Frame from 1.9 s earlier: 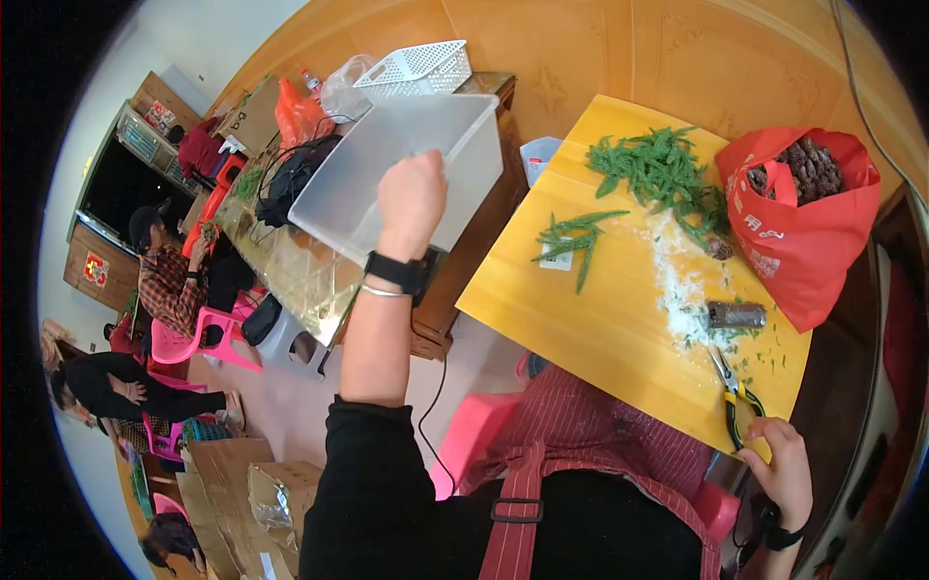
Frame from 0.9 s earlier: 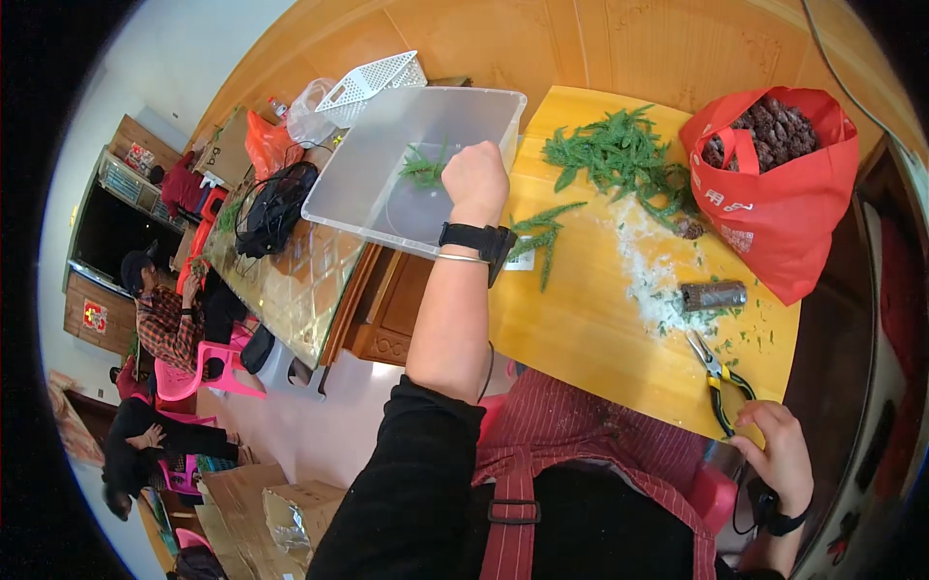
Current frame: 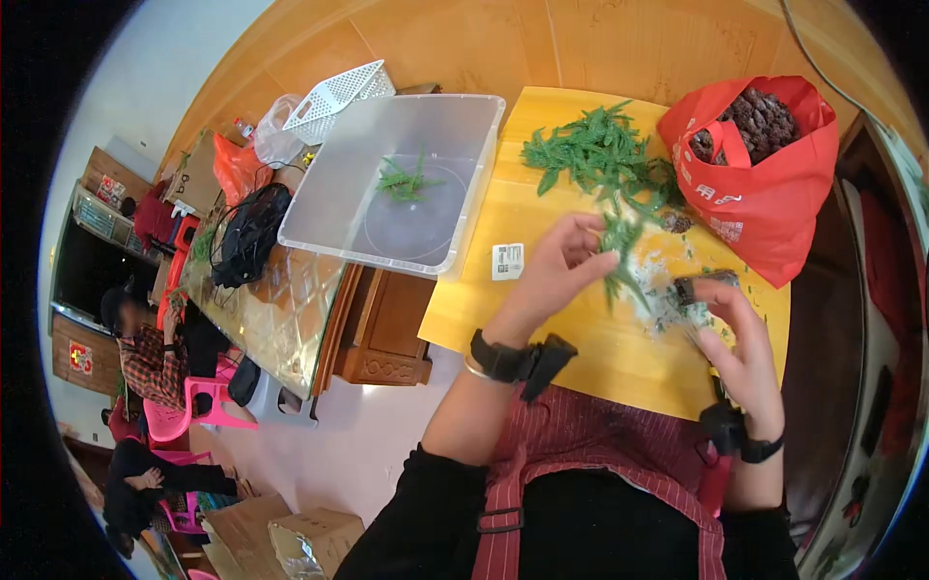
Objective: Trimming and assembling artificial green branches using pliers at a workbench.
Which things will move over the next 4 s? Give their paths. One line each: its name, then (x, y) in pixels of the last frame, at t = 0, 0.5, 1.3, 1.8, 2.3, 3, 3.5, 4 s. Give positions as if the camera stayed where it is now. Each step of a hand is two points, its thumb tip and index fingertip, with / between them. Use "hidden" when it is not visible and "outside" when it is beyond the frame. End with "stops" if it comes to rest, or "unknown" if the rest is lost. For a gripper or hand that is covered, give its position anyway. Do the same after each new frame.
artificial green branch: (621, 254) (639, 297) (642, 304) (630, 323) (657, 355) (657, 353) (666, 362) (661, 350)
left hand: (602, 256)/(601, 235) (631, 291)/(637, 282) (641, 314)/(616, 234) (647, 338)/(646, 321) (657, 336)/(669, 274) (650, 333)/(664, 310) (657, 356)/(657, 343) (647, 335)/(642, 327)
right hand: (699, 338)/(700, 303) (672, 312)/(667, 278) (686, 330)/(688, 288) (680, 338)/(692, 287) (687, 344)/(688, 300) (673, 361)/(686, 319) (689, 356)/(694, 330) (692, 348)/(693, 326)

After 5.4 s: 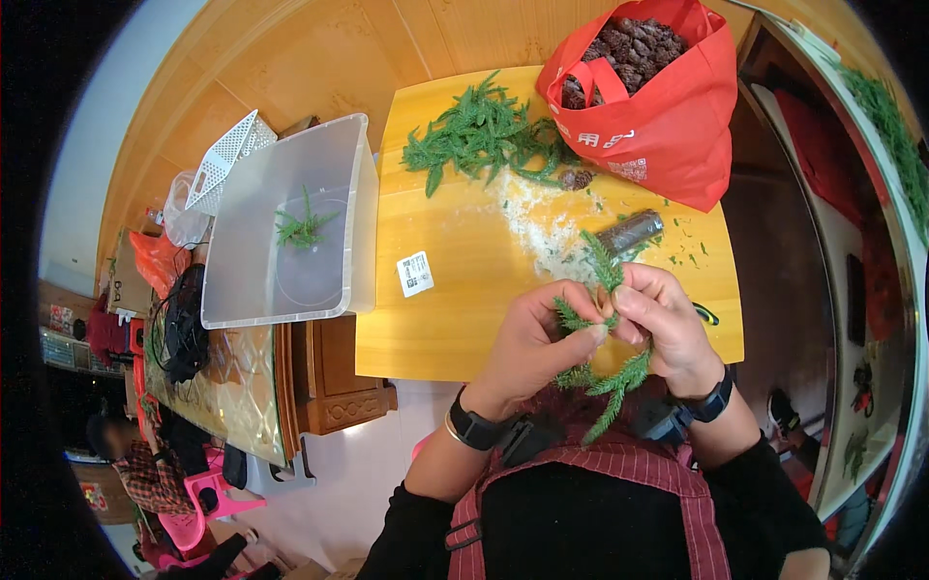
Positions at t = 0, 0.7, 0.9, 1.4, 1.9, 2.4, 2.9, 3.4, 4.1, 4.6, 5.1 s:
artificial green branch: (602, 333) (574, 300) (579, 302) (586, 303) (575, 299) (602, 299) (580, 302) (581, 317) (581, 317) (582, 302) (588, 318)
left hand: (600, 329)/(587, 321) (530, 269)/(528, 255) (535, 274)/(539, 254) (537, 301)/(544, 286) (530, 292)/(533, 284) (572, 328)/(588, 320) (540, 301)/(544, 285) (537, 304)/(544, 291) (537, 305)/(541, 288) (547, 308)/(551, 293) (538, 298)/(543, 281)
right hand: (619, 289)/(609, 307) (643, 302)/(636, 285) (647, 282)/(636, 271) (642, 255)/(629, 251) (615, 295)/(608, 273) (611, 280)/(614, 270) (658, 253)/(612, 242) (631, 274)/(627, 255) (624, 300)/(618, 272) (624, 271)/(618, 244) (669, 261)/(629, 267)

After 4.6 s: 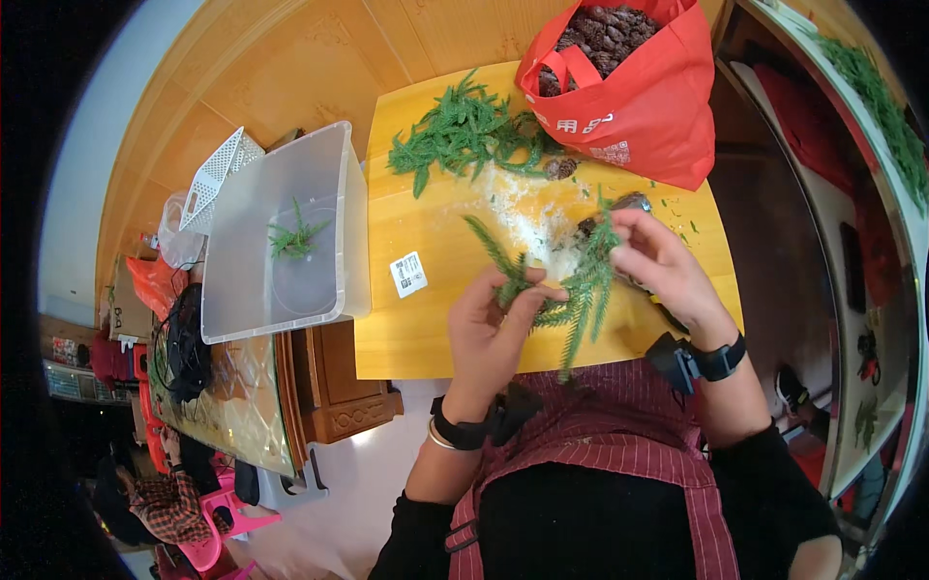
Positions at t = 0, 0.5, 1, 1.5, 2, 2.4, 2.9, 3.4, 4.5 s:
artificial green branch: (572, 286) (578, 300) (590, 316) (600, 309) (606, 301) (609, 299) (595, 292) (592, 312) (583, 309)
left hand: (537, 293)/(539, 278) (527, 284)/(531, 267) (566, 307)/(553, 286) (585, 320)/(575, 298) (579, 298)/(568, 282) (583, 295)/(571, 279) (573, 280)/(566, 279) (575, 284)/(571, 276) (577, 287)/(576, 278)
right hand: (612, 252)/(604, 226) (655, 236)/(616, 246) (609, 318)/(587, 282) (608, 302)/(594, 276) (612, 300)/(603, 258) (606, 296)/(601, 264) (595, 284)/(592, 255) (610, 284)/(597, 266) (600, 289)/(622, 284)

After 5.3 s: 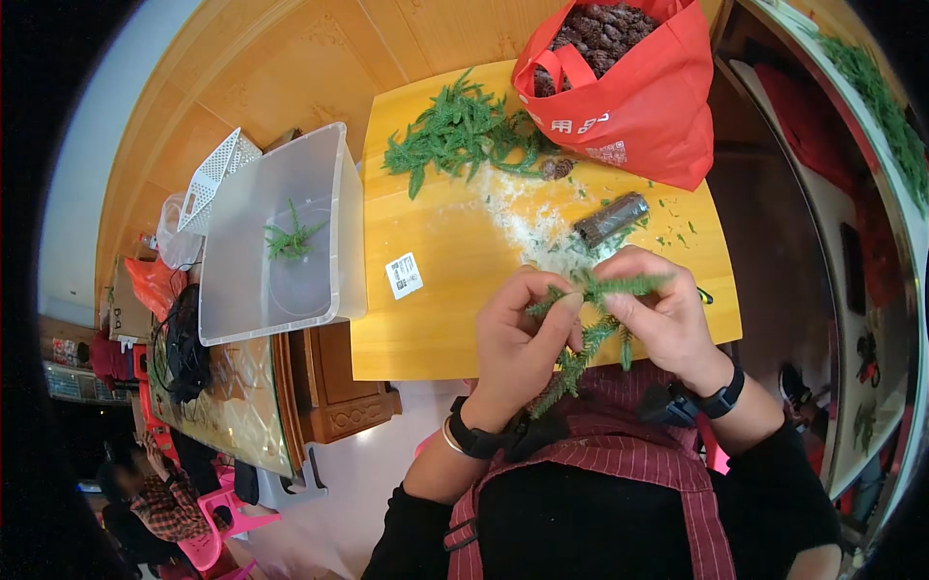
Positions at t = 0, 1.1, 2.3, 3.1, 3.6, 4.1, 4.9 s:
artificial green branch: (589, 319) (584, 336) (586, 326) (597, 294) (608, 314) (602, 278) (609, 260)
left hand: (573, 302)/(568, 297) (581, 291)/(579, 294) (585, 290)/(582, 285) (587, 328)/(598, 327) (589, 305)/(585, 296) (581, 303)/(582, 294) (611, 313)/(595, 290)
right hand: (600, 303)/(598, 280) (607, 301)/(608, 289) (612, 287)/(622, 278) (617, 336)/(610, 316) (619, 301)/(620, 287) (632, 315)/(633, 302) (624, 315)/(633, 296)

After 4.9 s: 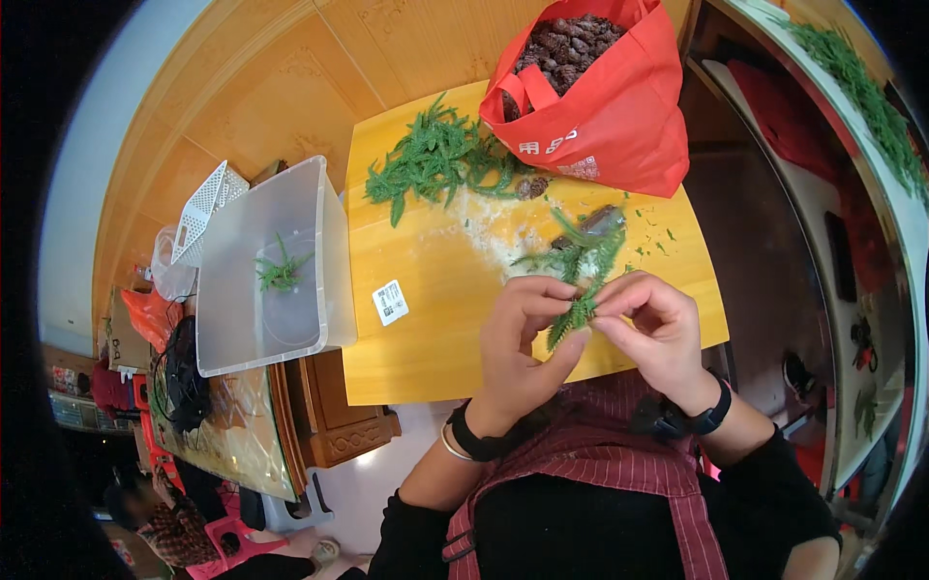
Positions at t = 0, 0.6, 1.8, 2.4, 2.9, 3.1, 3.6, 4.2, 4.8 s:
artificial green branch: (579, 278) (578, 279) (584, 308) (564, 284) (556, 266) (558, 266) (561, 263) (572, 269) (584, 274)
yellow and black pliers: (674, 301) (674, 301) (646, 357) (641, 361) (635, 353) (635, 349) (626, 343) (631, 341) (634, 341)
left hand: (585, 329)/(566, 308) (560, 314)/(551, 298) (555, 325)/(548, 300) (555, 328)/(542, 303) (553, 326)/(546, 320) (551, 326)/(542, 322) (552, 319)/(537, 308) stops
right hand: (598, 331)/(605, 312) (605, 350)/(599, 325) (661, 400)/(649, 393) (651, 401)/(646, 400) (648, 398)/(640, 393) (645, 391)/(647, 386) (639, 380)/(638, 382) (639, 385)/(642, 371) (642, 386)/(638, 371)

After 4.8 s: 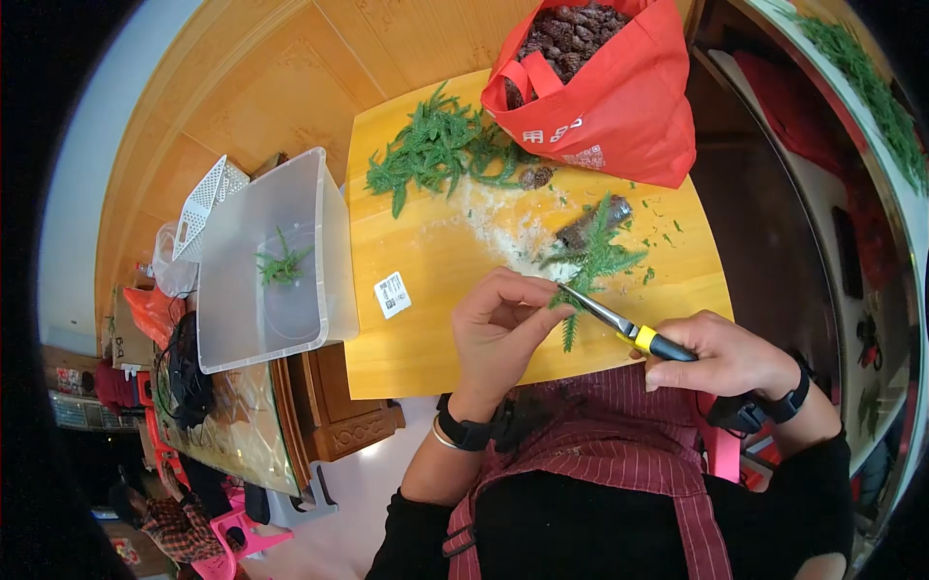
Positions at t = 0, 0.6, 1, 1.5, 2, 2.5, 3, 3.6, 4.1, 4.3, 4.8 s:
left hand: (564, 311)/(549, 300) (570, 316)/(553, 308) (572, 314)/(555, 305) (565, 312)/(552, 304) (563, 313)/(560, 309) (568, 313)/(560, 311) (574, 316)/(565, 319) (579, 318)/(565, 317) (581, 310)/(563, 295) (579, 309)/(562, 289) (582, 305)/(567, 277)
right hand: (648, 382)/(644, 366) (650, 380)/(686, 360) (649, 370)/(678, 352) (660, 382)/(674, 373) (660, 377)/(694, 356) (664, 382)/(680, 366) (665, 386)/(683, 373) (664, 375)/(686, 356) (662, 379)/(651, 372) (659, 376)/(647, 367) (656, 361)/(650, 372)

